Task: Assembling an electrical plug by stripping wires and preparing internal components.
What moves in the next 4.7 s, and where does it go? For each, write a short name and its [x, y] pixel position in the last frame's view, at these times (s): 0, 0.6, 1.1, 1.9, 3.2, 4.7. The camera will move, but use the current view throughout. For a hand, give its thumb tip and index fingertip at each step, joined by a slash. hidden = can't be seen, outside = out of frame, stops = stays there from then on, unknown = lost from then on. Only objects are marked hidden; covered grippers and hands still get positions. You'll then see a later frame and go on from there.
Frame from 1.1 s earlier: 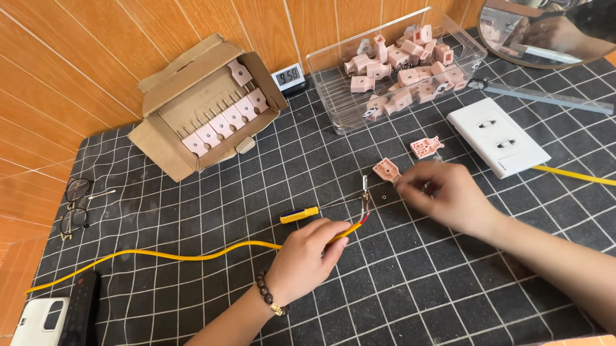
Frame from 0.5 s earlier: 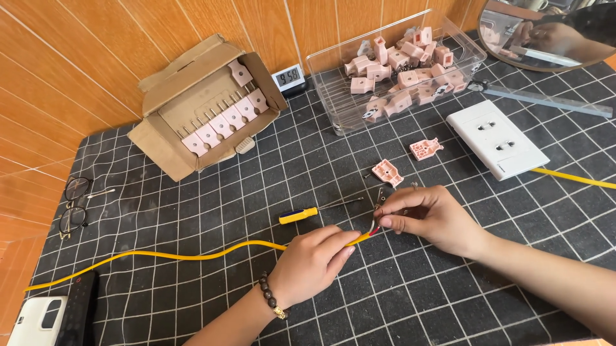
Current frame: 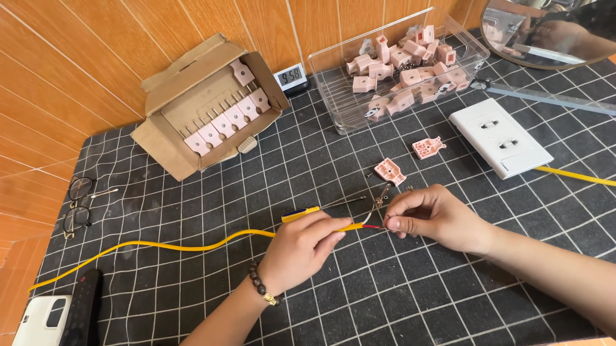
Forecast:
yellow and blue screwdriver: [314, 210] [314, 210] [314, 210] [314, 210] [325, 219] [326, 221]
small metal plug pin: [410, 187] [410, 187] [415, 186] [389, 210] [389, 198] [389, 202]
left hand: [342, 234]/[351, 221] [345, 237]/[353, 224] [351, 240]/[356, 228] [355, 243]/[361, 232] [318, 223]/[321, 214] [317, 223]/[325, 212]
right hand: [389, 227]/[386, 231] [389, 231]/[393, 239] [396, 216]/[398, 213] [398, 209]/[387, 202] [397, 206]/[387, 197] [396, 210]/[388, 203]

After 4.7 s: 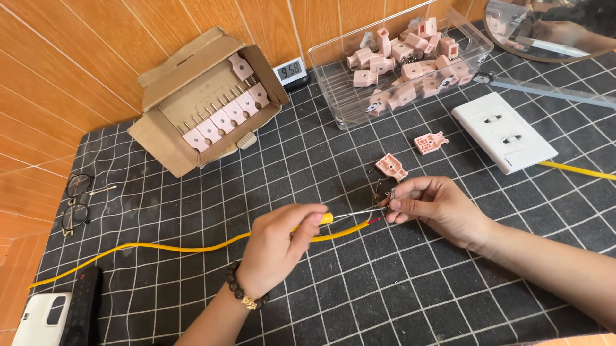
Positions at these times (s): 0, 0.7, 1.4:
yellow and blue screwdriver: [326, 218] [333, 218] [310, 196]
left hand: [317, 220]/[325, 210] [331, 229]/[334, 214] [306, 201]/[312, 190]

